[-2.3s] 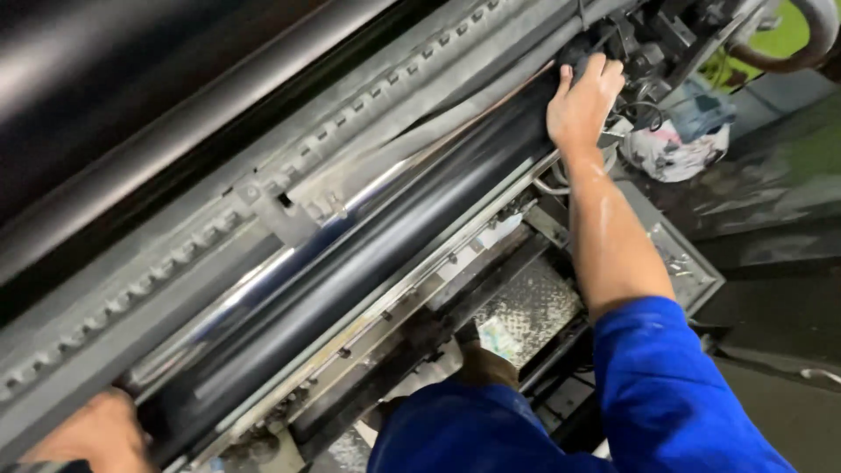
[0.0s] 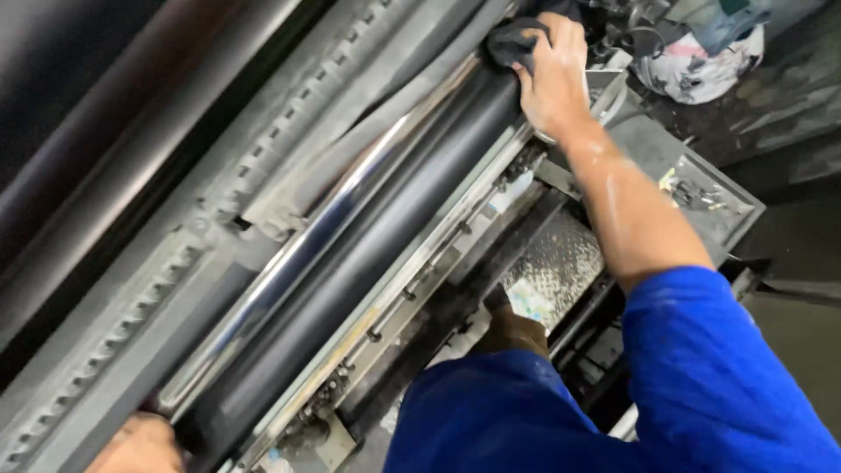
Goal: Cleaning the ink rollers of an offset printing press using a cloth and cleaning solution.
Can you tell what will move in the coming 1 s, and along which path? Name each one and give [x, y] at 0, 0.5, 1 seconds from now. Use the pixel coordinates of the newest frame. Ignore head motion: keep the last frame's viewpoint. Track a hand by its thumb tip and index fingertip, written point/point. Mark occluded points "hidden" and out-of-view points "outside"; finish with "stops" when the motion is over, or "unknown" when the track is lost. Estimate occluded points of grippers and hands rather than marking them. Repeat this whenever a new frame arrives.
dark grey cleaning cloth: [520, 39] [432, 131] [379, 230]
right hand: [510, 87]/[516, 58] [444, 148]/[435, 146] [407, 201]/[405, 185]

